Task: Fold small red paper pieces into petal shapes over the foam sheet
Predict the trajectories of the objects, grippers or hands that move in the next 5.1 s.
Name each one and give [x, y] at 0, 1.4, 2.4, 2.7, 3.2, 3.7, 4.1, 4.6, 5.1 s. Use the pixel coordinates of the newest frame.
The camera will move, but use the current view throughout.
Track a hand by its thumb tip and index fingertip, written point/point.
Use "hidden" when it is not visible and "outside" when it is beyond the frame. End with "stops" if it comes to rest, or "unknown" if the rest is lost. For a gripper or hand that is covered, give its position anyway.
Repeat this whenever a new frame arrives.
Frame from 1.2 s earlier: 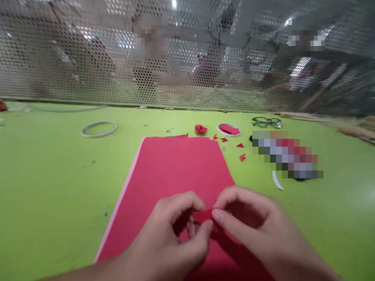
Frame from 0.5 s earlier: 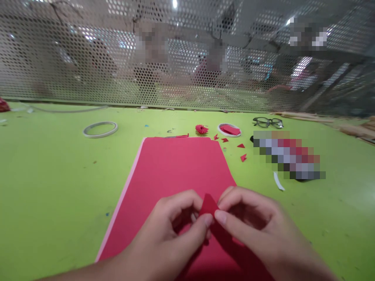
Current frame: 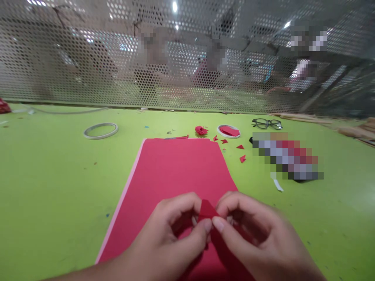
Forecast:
small red folded paper piece: [207, 210] [208, 211] [210, 209] [213, 212] [209, 221] [213, 220] [216, 216] [210, 205] [207, 202]
left hand: [214, 221]/[209, 234] [215, 219]/[209, 234] [206, 208]/[201, 230] [210, 216]/[205, 233] [214, 228]/[203, 250] [212, 223]/[204, 234] [220, 211]/[209, 237] [213, 210]/[206, 231] [209, 212]/[204, 233]
right hand: [212, 225]/[218, 226] [207, 213]/[224, 226] [211, 211]/[215, 231] [211, 213]/[217, 233] [212, 220]/[215, 228] [210, 215]/[210, 215] [224, 215]/[215, 226] [221, 209]/[213, 229] [210, 211]/[211, 219]

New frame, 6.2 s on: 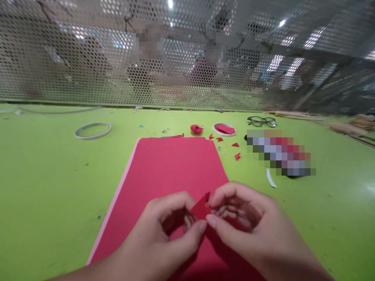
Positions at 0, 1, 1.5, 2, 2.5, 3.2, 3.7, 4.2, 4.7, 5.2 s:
small red folded paper piece: [202, 208] [202, 204] [204, 209] [204, 210] [202, 213] [204, 212] [210, 211] [204, 224] [204, 233] [205, 235]
left hand: [206, 221]/[198, 235] [206, 212]/[197, 223] [208, 212]/[195, 237] [208, 225]/[198, 235] [204, 230]/[192, 235] [210, 220]/[195, 238] [207, 217]/[203, 232] [199, 220]/[197, 250] [201, 223]/[200, 238] [198, 220]/[201, 238]
right hand: [205, 222]/[210, 214] [197, 224]/[213, 202] [199, 236]/[214, 202] [200, 231]/[215, 203] [198, 236]/[206, 203] [204, 214]/[208, 220] [205, 213]/[207, 224] [204, 221]/[207, 222] [206, 218]/[203, 222] [217, 212]/[208, 228]

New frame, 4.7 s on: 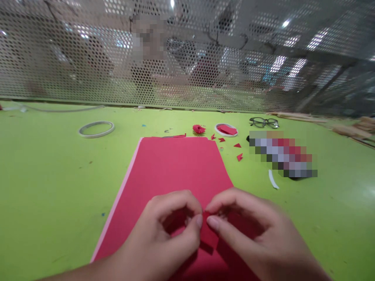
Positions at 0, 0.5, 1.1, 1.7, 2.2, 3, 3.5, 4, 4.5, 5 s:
small red folded paper piece: [208, 231] [208, 234] [208, 236] [211, 236] [209, 239] [210, 231] [209, 233] [206, 231] [205, 226] [198, 204]
left hand: [204, 221]/[203, 236] [201, 218]/[205, 236] [198, 219]/[203, 243] [197, 223]/[203, 245] [196, 224]/[201, 253] [200, 219]/[200, 244] [207, 228]/[201, 248] [201, 224]/[194, 247] [202, 229]/[195, 256] [205, 204]/[206, 222]
right hand: [209, 216]/[207, 220] [220, 210]/[212, 226] [216, 219]/[208, 233] [212, 221]/[213, 228] [219, 216]/[215, 235] [214, 212]/[210, 226] [213, 216]/[211, 231] [214, 218]/[210, 227] [220, 226]/[209, 239] [211, 224]/[197, 215]

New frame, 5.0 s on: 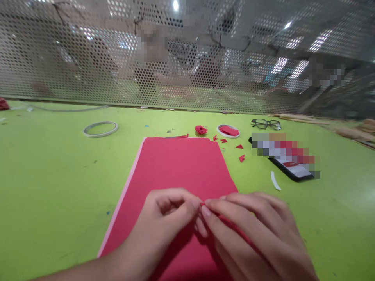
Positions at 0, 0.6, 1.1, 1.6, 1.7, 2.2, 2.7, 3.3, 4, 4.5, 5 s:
small red folded paper piece: [203, 204] [214, 205] [217, 211] [216, 213] [217, 211] [219, 209] [218, 219] [222, 231] [216, 224] [216, 229] [217, 231]
left hand: [209, 204]/[210, 221] [215, 197]/[215, 213] [229, 219]/[221, 231] [231, 229]/[215, 232] [236, 235]/[215, 234] [221, 217]/[215, 226] [220, 217]/[204, 232] [215, 225]/[231, 232] [225, 222]/[213, 228] [228, 227]/[216, 232] [234, 235]/[218, 233]
right hand: [215, 223]/[201, 215] [215, 209]/[214, 213] [217, 217]/[217, 218] [215, 219]/[215, 215] [214, 222]/[216, 219] [212, 208]/[216, 220] [205, 209]/[212, 229] [220, 221]/[222, 249] [208, 221]/[216, 222] [204, 226]/[216, 225] [218, 214]/[223, 236]

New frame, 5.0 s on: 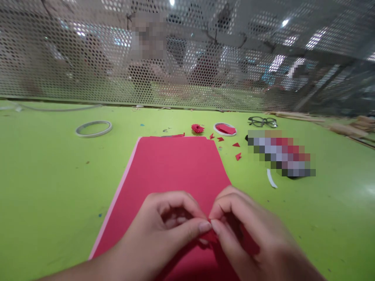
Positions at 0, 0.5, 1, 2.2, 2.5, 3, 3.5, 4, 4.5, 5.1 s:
small red folded paper piece: [210, 233] [206, 229] [208, 233] [210, 238] [207, 237] [206, 237] [207, 231] [207, 239] [207, 222] [200, 211]
left hand: [228, 237]/[212, 235] [218, 222]/[204, 228] [220, 225]/[206, 234] [217, 226]/[212, 235] [218, 227]/[208, 235] [209, 221]/[207, 244] [205, 208]/[205, 225] [203, 214]/[203, 237] [209, 219]/[204, 227] [213, 215]/[207, 230]
right hand: [212, 215]/[217, 238] [207, 220]/[213, 231] [197, 226]/[212, 231] [225, 222]/[222, 245] [217, 224]/[217, 239] [217, 226]/[219, 242] [216, 223]/[218, 235] [211, 229]/[216, 241] [216, 225]/[219, 233] [211, 218]/[204, 224]

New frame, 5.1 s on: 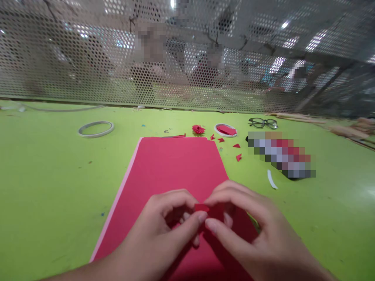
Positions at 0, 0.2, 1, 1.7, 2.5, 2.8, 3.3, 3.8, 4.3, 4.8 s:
small red folded paper piece: [202, 210] [203, 214] [198, 204] [201, 207] [200, 209] [206, 210] [205, 219] [209, 211] [208, 219] [194, 224]
left hand: [214, 214]/[208, 229] [214, 225]/[205, 239] [203, 204]/[190, 196] [212, 213]/[213, 224] [211, 200]/[208, 217] [212, 211]/[212, 226] [224, 217]/[208, 232] [215, 217]/[211, 230] [219, 222]/[210, 233] [215, 228]/[205, 238]
right hand: [212, 218]/[205, 223] [213, 219]/[207, 229] [207, 210]/[203, 213] [217, 208]/[211, 230] [215, 208]/[204, 224] [203, 212]/[210, 220] [209, 223]/[213, 229] [215, 207]/[211, 225] [213, 209]/[215, 231] [211, 213]/[215, 232]

